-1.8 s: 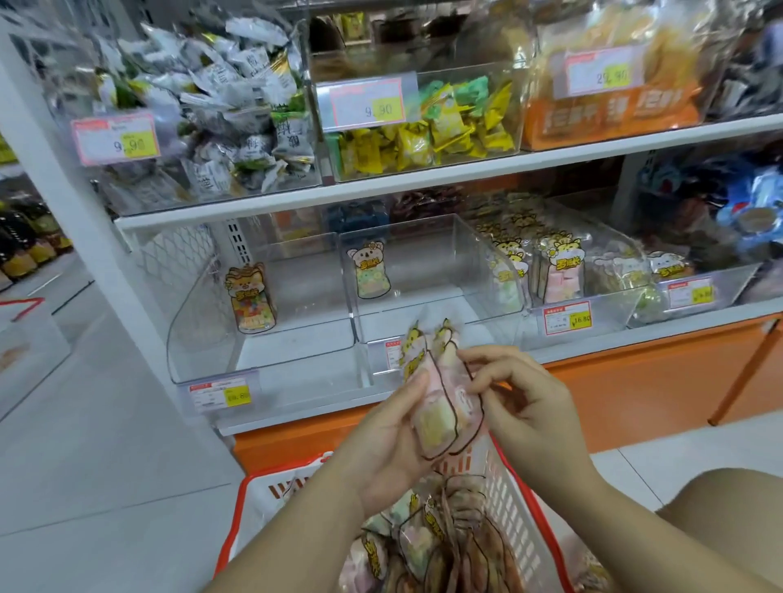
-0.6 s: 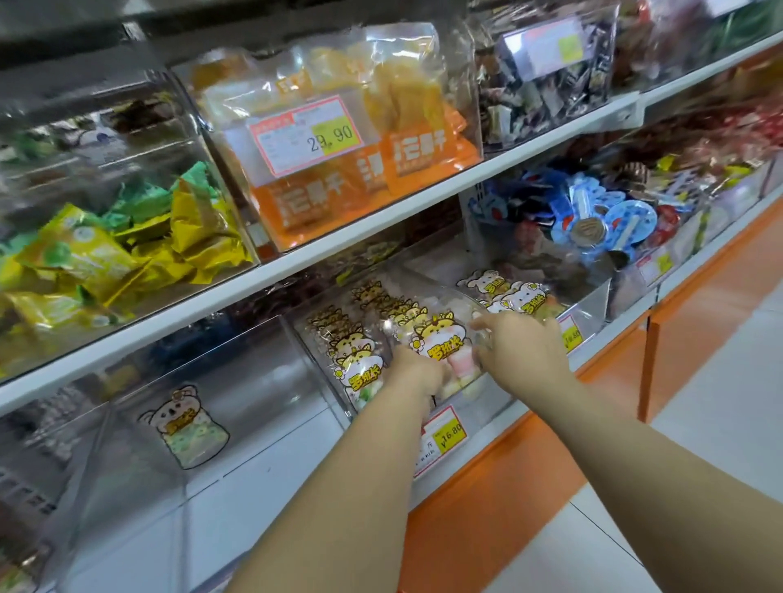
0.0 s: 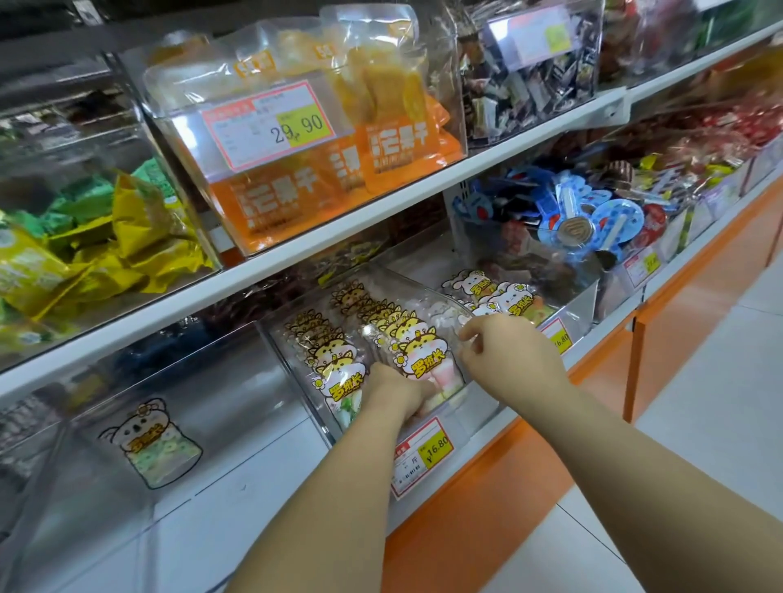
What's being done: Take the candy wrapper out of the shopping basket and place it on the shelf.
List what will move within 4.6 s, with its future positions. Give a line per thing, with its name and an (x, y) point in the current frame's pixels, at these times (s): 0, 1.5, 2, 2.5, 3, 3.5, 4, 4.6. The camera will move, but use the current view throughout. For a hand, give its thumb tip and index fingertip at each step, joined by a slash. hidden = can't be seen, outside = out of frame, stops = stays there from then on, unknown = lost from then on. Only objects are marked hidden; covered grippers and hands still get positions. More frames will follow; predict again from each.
left hand: (432, 394)/(402, 389) (407, 379)/(392, 374) (413, 398)/(406, 400) (425, 405)/(419, 404) (360, 509)/(349, 432) outside outside outside
right hand: (467, 341)/(459, 335) (440, 367)/(413, 314) (451, 371)/(437, 363) (446, 372)/(431, 372) (382, 502)/(347, 492) outside outside outside

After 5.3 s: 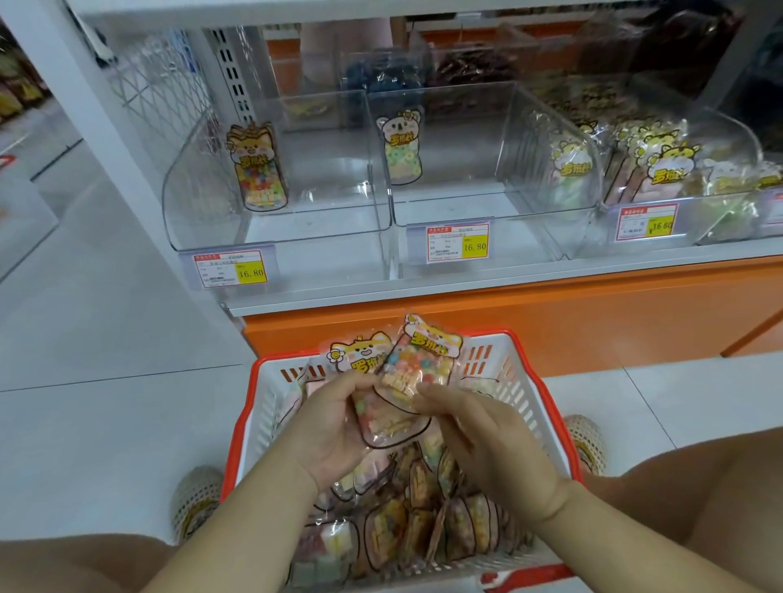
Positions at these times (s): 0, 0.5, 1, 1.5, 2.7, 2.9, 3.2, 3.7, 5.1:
bunch of colorful candy packets with orange cartoon dog: (398, 379) (415, 384) (367, 395) (378, 397) (407, 354) (419, 325) (335, 214) (266, 150) (272, 189)
left hand: (383, 386)/(404, 381) (417, 398)/(388, 368) (373, 381)/(346, 364) (377, 391)/(349, 366) (406, 353)/(411, 328) (411, 327)/(409, 289) (337, 229)/(320, 195) (223, 168)/(202, 107) (220, 236)/(234, 231)
right hand: (438, 420)/(416, 387) (438, 376)/(457, 338) (485, 457)/(466, 446) (498, 366)/(496, 363) (412, 349)/(419, 310) (415, 295)/(416, 286) (331, 227)/(344, 181) (278, 171)/(275, 140) (275, 210)/(301, 184)

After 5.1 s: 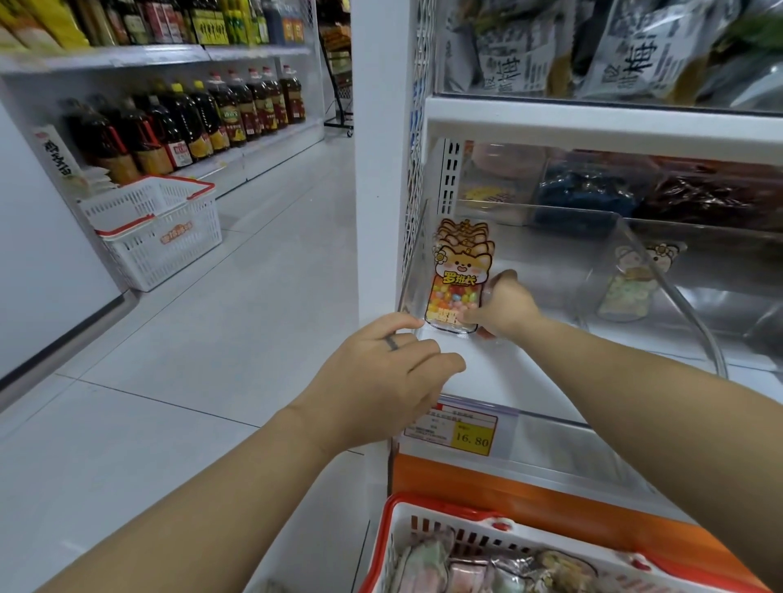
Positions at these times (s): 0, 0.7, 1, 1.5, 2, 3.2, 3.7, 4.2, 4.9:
bunch of pastel marshmallow packets: hidden hidden hidden hidden hidden outside outside outside (497, 592)
left hand: (439, 371)/(452, 363) (438, 369)/(450, 359) (436, 370)/(452, 362) outside outside outside/(542, 590) outside/(560, 591) outside outside/(469, 509)
right hand: (457, 314)/(492, 291) (462, 321)/(498, 295) (487, 325)/(518, 274) outside outside outside outside outside outside

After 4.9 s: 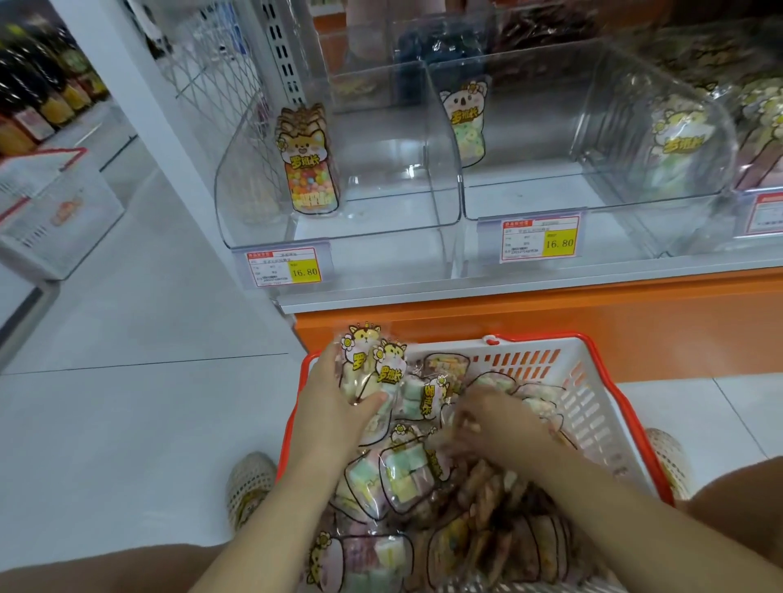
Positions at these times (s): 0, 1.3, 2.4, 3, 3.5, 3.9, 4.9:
bunch of pastel marshmallow packets: (369, 379) (470, 358) outside (717, 168) (723, 170) (717, 172) (700, 174)
left hand: (389, 396)/(343, 335) (480, 363)/(388, 303) outside (729, 158)/(668, 98) (725, 167)/(685, 141) (732, 160)/(690, 130) (732, 129)/(728, 82)
right hand: (457, 431)/(460, 434) (482, 401)/(497, 344) outside (722, 191)/(744, 144) (712, 197)/(767, 185) (714, 188)/(748, 192) (701, 188)/(711, 197)

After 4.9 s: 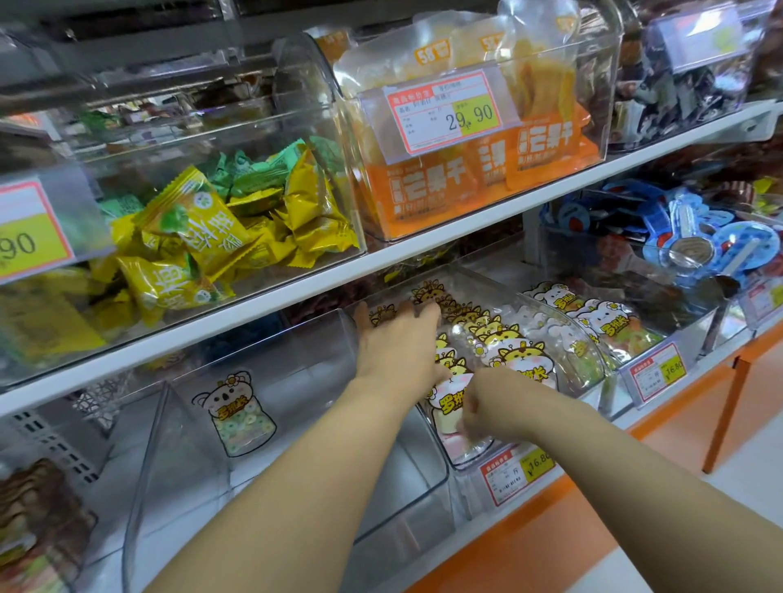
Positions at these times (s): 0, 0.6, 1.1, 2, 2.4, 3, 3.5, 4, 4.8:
bunch of pastel marshmallow packets: (455, 410) (450, 411) (450, 405) (445, 388) (440, 382) (440, 413) stops
left hand: (452, 372)/(431, 334) (448, 380)/(419, 374) (433, 377)/(411, 368) (453, 420)/(463, 424) (471, 406)/(476, 408) outside outside outside outside
right hand: (464, 421)/(477, 423) (460, 426)/(477, 432) (466, 418)/(469, 423) (508, 405)/(514, 408) (513, 387)/(525, 394) outside/(411, 558) outside outside outside

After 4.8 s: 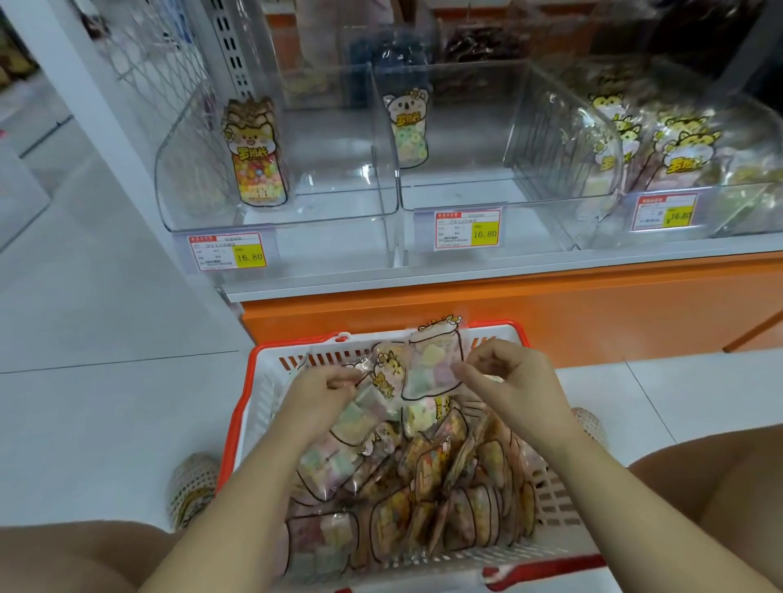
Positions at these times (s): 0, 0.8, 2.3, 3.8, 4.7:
bunch of pastel marshmallow packets: (410, 373) (410, 342) (431, 358) (736, 100) (683, 153)
left hand: (352, 388)/(365, 370) (412, 344)/(419, 340) (361, 388)/(357, 392) (728, 134)/(664, 84) (668, 194)/(650, 188)
right hand: (458, 369)/(464, 379) (415, 389)/(420, 373) (446, 347)/(444, 345) (741, 124)/(744, 92) (713, 163)/(701, 127)

